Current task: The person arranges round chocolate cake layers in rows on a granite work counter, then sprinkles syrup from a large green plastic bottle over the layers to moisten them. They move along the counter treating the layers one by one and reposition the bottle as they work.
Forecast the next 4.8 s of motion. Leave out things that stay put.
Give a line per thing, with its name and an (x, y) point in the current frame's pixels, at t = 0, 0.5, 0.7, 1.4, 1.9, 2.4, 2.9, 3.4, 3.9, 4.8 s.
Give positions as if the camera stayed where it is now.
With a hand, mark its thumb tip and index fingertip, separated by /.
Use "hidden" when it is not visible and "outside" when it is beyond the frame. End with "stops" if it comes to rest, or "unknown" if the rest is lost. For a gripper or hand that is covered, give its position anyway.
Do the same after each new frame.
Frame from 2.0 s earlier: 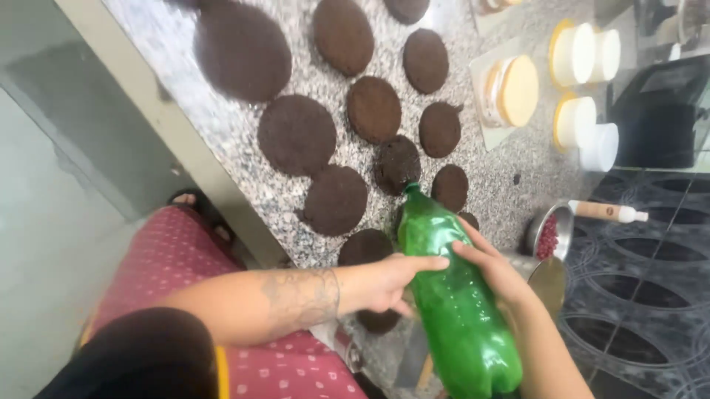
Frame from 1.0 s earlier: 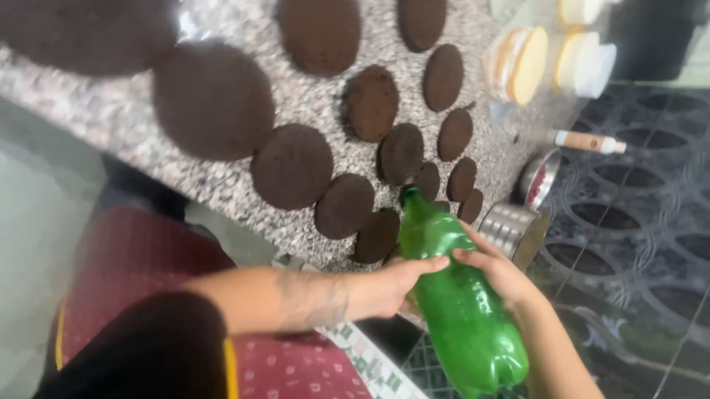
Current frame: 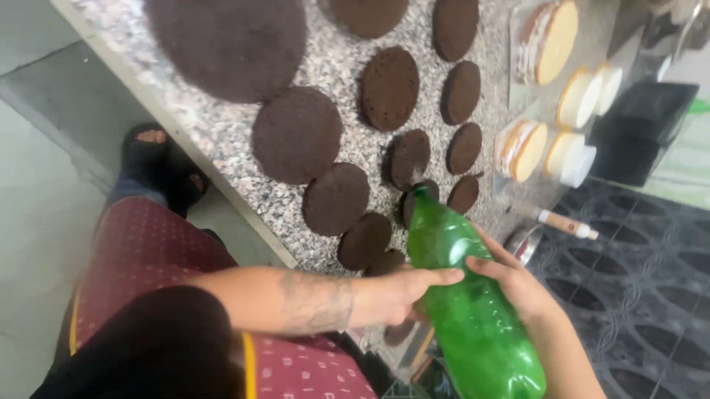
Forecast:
large green plastic bottle: (475, 301) (464, 296) (467, 290) (461, 286) (449, 280) (455, 278) (454, 266) (451, 242) (453, 252) (466, 237)
left hand: (459, 273)/(456, 270) (453, 271)/(450, 273) (449, 268)/(447, 268) (447, 250)/(444, 252) (438, 258)/(437, 261) (443, 248)/(439, 252) (444, 235)/(440, 235) (437, 220)/(440, 224) (447, 234)/(443, 237) (456, 219)/(450, 230)
right hand: (470, 261)/(467, 223) (464, 259)/(464, 220) (462, 253)/(461, 209) (460, 240)/(460, 202) (454, 244)/(457, 205) (457, 235)/(459, 196) (456, 226)/(461, 186) (455, 203)/(462, 161) (463, 216)/(469, 174) (471, 198)/(477, 164)

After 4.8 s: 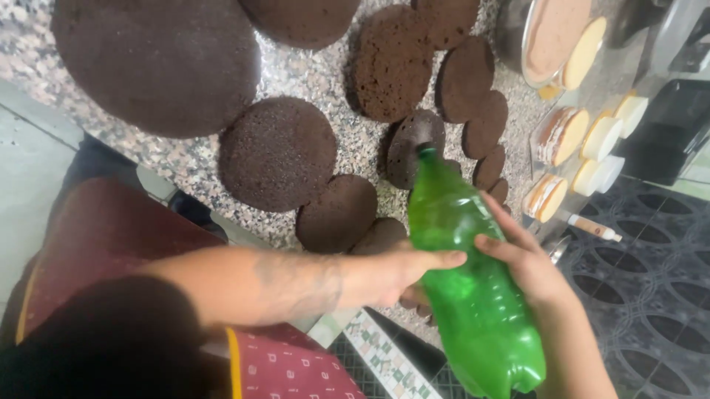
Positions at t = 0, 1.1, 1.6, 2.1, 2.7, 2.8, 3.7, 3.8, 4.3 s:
large green plastic bottle: (475, 277) (474, 294) (432, 278) (456, 311) (348, 305) (349, 292) (403, 223) (405, 230) (399, 214)
left hand: (464, 262)/(458, 264) (464, 275)/(456, 274) (421, 261)/(415, 251) (430, 383)/(441, 271) (367, 315)/(368, 294) (364, 289)/(360, 287) (400, 188)/(400, 201) (392, 186)/(395, 202) (392, 184)/(395, 197)
right hand: (478, 242)/(480, 200) (477, 261)/(474, 216) (437, 239)/(440, 191) (464, 392)/(452, 328) (402, 280)/(367, 263) (399, 257)/(364, 254) (413, 163)/(425, 148) (402, 177)/(420, 155) (395, 166)/(421, 137)

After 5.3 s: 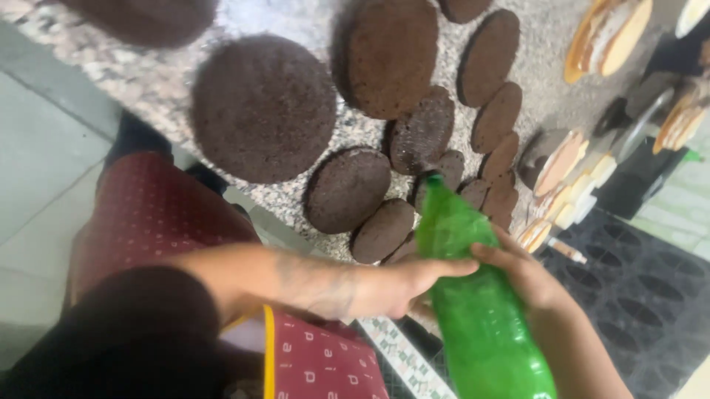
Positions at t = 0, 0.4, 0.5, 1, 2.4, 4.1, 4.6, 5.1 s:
large green plastic bottle: (479, 299) (474, 286) (466, 284) (478, 267) (419, 231) (420, 211) (504, 383) outside
left hand: (476, 266)/(461, 269) (466, 258)/(454, 258) (466, 263)/(454, 257) (469, 248)/(460, 234) (437, 253)/(427, 221) (441, 236)/(441, 172) outside/(483, 315) outside
right hand: (474, 250)/(469, 220) (464, 237)/(469, 193) (459, 241)/(457, 205) (468, 225)/(459, 184) (436, 222)/(440, 174) (442, 196)/(463, 123) unknown

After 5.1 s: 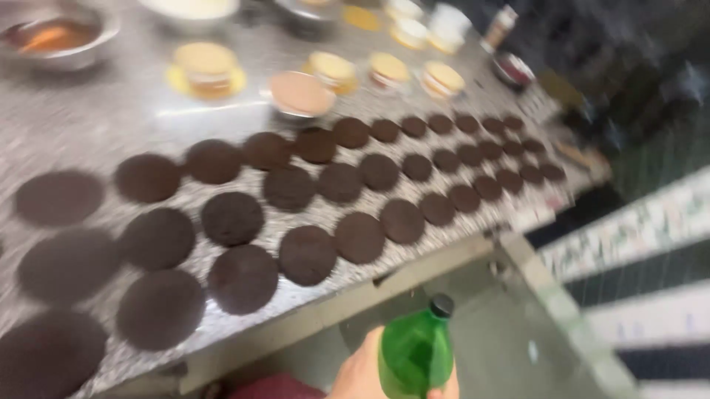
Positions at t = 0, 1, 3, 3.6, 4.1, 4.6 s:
large green plastic bottle: (416, 352) outside hidden hidden hidden hidden
left hand: outside/(428, 364) outside outside/(565, 398) outside outside outside
right hand: outside/(433, 360) outside unknown

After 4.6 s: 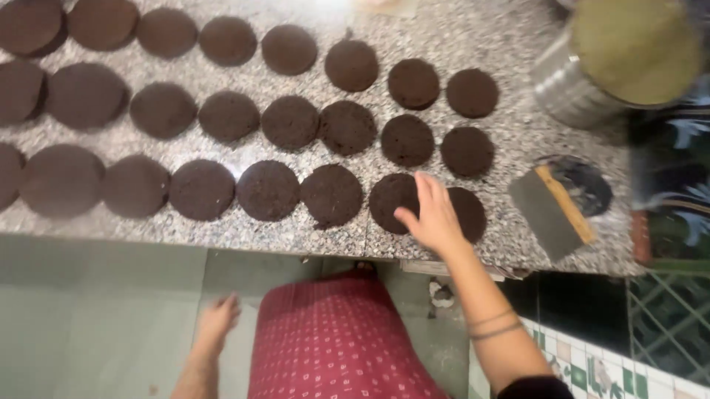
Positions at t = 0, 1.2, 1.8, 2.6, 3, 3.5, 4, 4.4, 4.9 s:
left hand: (234, 296)/(236, 299) (249, 274)/(250, 278) (243, 287)/(244, 292) (244, 284)/(246, 287) (236, 303)/(238, 307) (237, 291)/(238, 294) (238, 285)/(240, 290) (239, 290)/(242, 296) (244, 298)/(250, 297)
right hand: (396, 217)/(420, 173) (421, 226)/(452, 179) (376, 210)/(380, 169) (311, 219)/(321, 172) (319, 210)/(323, 175) (331, 211)/(331, 187) (325, 211)/(331, 187) (325, 209)/(334, 182) (348, 200)/(359, 173)

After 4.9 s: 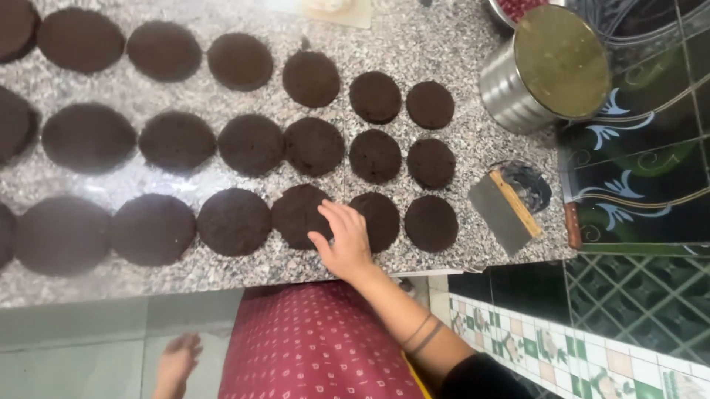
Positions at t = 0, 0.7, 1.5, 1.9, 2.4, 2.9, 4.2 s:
left hand: (192, 337)/(197, 334) (157, 284)/(178, 281) (173, 270)/(192, 275) (149, 260)/(173, 265) (128, 271)/(149, 277) outside unknown
right hand: (311, 235)/(322, 207) (365, 102)/(373, 82) (330, 44)/(333, 35) (329, 18)/(329, 10) unknown

